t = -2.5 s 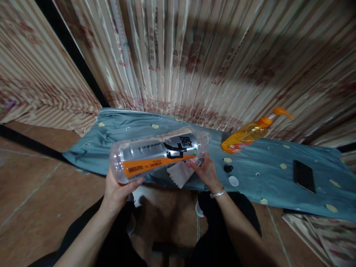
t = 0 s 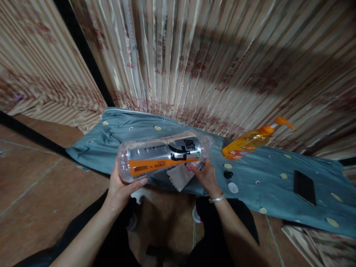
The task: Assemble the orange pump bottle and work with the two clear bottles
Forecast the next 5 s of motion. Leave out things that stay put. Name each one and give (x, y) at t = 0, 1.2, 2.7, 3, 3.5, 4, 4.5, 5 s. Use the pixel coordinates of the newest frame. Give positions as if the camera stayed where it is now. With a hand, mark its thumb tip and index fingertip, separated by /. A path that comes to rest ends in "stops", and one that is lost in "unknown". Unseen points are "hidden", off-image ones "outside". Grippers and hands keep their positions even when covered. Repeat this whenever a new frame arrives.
left hand: (147, 179)/(134, 159) (147, 179)/(131, 149) (147, 178)/(132, 150) (145, 179)/(132, 150) (145, 178)/(131, 150) (145, 179)/(133, 159) (146, 178)/(132, 151) (145, 178)/(133, 156)

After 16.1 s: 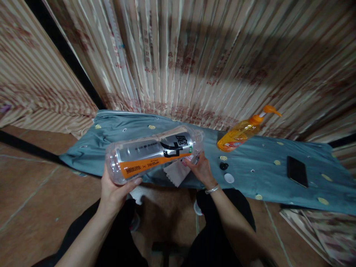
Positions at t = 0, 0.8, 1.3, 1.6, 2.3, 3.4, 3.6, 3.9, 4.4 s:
left hand: (141, 176)/(122, 150) (138, 177)/(123, 153) (137, 180)/(121, 157) (140, 182)/(124, 161) (145, 186)/(121, 161) (146, 183)/(118, 157) (146, 181)/(119, 155) (143, 182)/(118, 157) (142, 184)/(119, 160)

